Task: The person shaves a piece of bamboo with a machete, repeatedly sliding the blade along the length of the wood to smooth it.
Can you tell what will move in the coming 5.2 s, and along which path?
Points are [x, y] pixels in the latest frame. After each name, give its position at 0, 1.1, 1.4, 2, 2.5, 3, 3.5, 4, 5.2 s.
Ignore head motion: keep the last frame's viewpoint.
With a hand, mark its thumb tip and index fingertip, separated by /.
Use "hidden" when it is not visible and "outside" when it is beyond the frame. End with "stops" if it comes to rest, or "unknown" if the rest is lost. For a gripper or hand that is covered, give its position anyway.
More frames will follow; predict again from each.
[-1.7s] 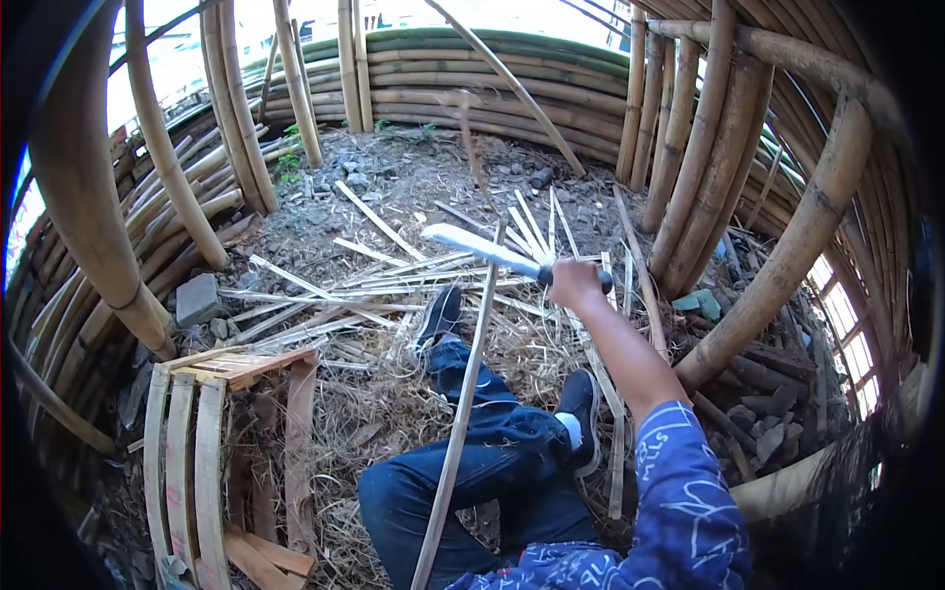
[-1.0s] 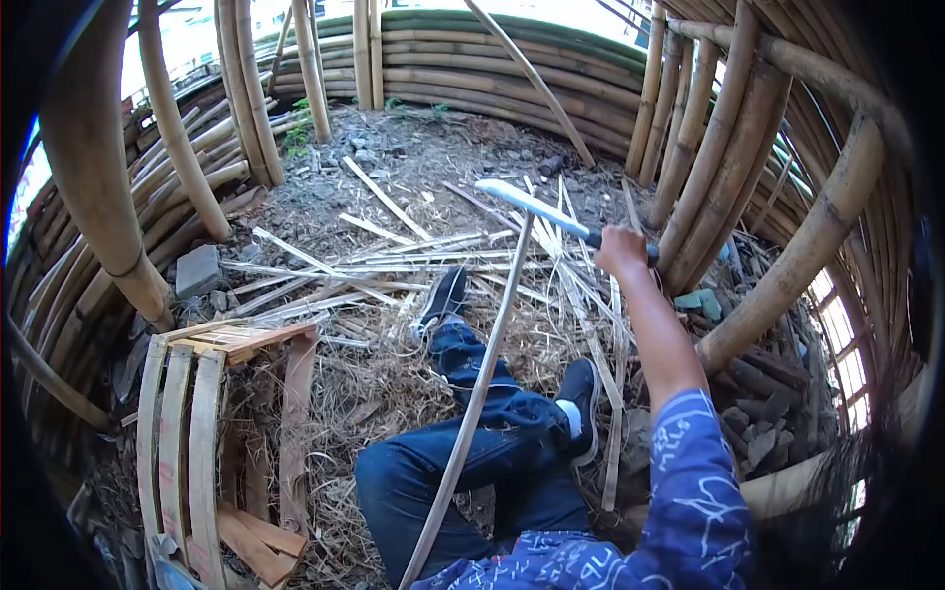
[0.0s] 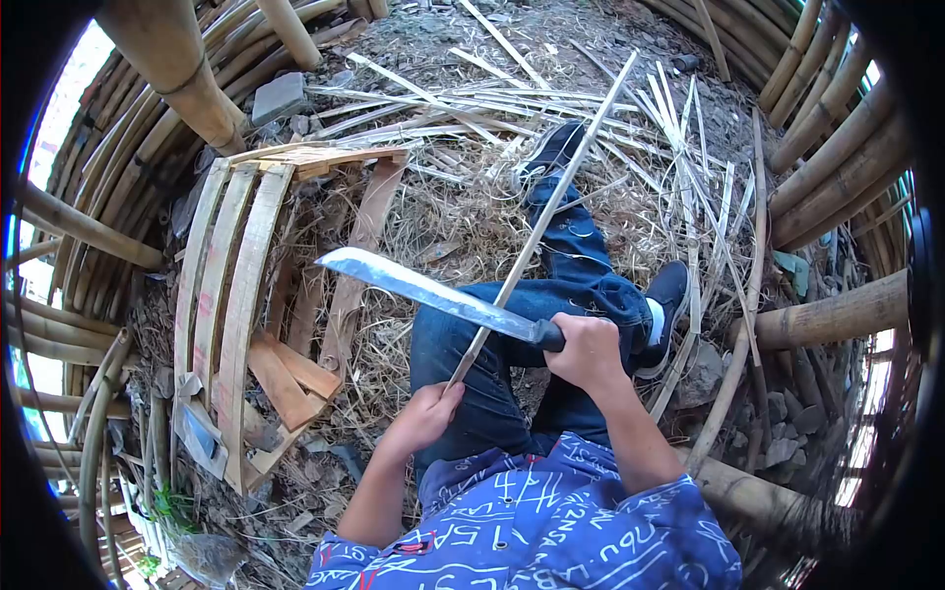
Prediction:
machete with dark handle: [461, 304] [446, 288] [448, 285] [542, 205] [441, 313] [545, 206] [500, 246] [541, 188] [445, 300]
long bamboo strip: [534, 239] [505, 224] [507, 223] [516, 248] [527, 230] [528, 250] [529, 234] [536, 236] [512, 198]
left hand: [461, 382]/[455, 407] [452, 373]/[448, 396] [450, 373]/[447, 395] [446, 393]/[439, 415] [452, 387]/[444, 412] [450, 394]/[445, 416] [450, 399]/[451, 422] [439, 420]/[436, 437] [444, 384]/[450, 409]
right hand: [550, 336]/[558, 329] [531, 299]/[538, 285] [534, 294]/[541, 280] [611, 245]/[617, 236] [521, 316]/[521, 305] [600, 240]/[607, 232] [571, 265]/[576, 255] [595, 233]/[600, 226] [516, 325]/[537, 318]

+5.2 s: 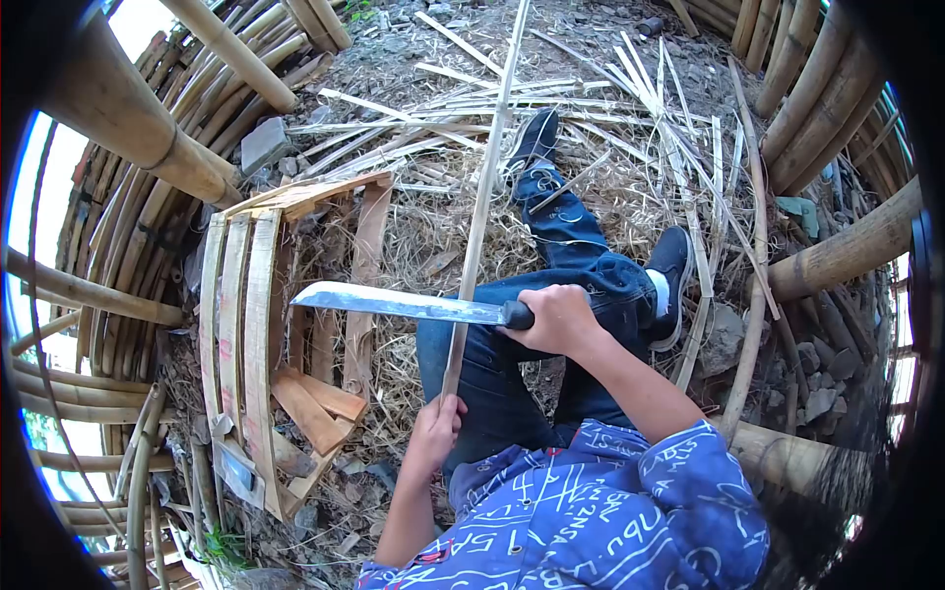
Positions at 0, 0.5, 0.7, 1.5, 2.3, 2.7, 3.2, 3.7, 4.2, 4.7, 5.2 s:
machete with dark handle: [436, 308] [426, 301] [425, 307] [474, 187] [425, 317] [420, 333] [455, 238] [481, 192] [493, 163] [500, 169] [461, 230]
long bamboo strip: [484, 199] [471, 198] [472, 200] [468, 214] [472, 208] [484, 220] [475, 238] [478, 235] [487, 232] [489, 248] [484, 248]
left hand: [450, 389]/[461, 412] [452, 370]/[453, 399] [451, 369]/[453, 398] [454, 375]/[459, 401] [455, 386]/[435, 377] [459, 392]/[442, 373] [476, 386]/[443, 391] [480, 386]/[444, 392] [481, 402]/[444, 403] [476, 455]/[442, 445] [479, 448]/[449, 441]
right hand: [509, 321]/[529, 310] [472, 314]/[517, 294] [471, 318]/[515, 294] [508, 216]/[543, 225] [484, 332]/[523, 317] [471, 338]/[517, 316] [506, 266]/[541, 259] [520, 214]/[555, 221] [527, 185]/[569, 189] [534, 184]/[575, 178] [509, 247]/[546, 235]

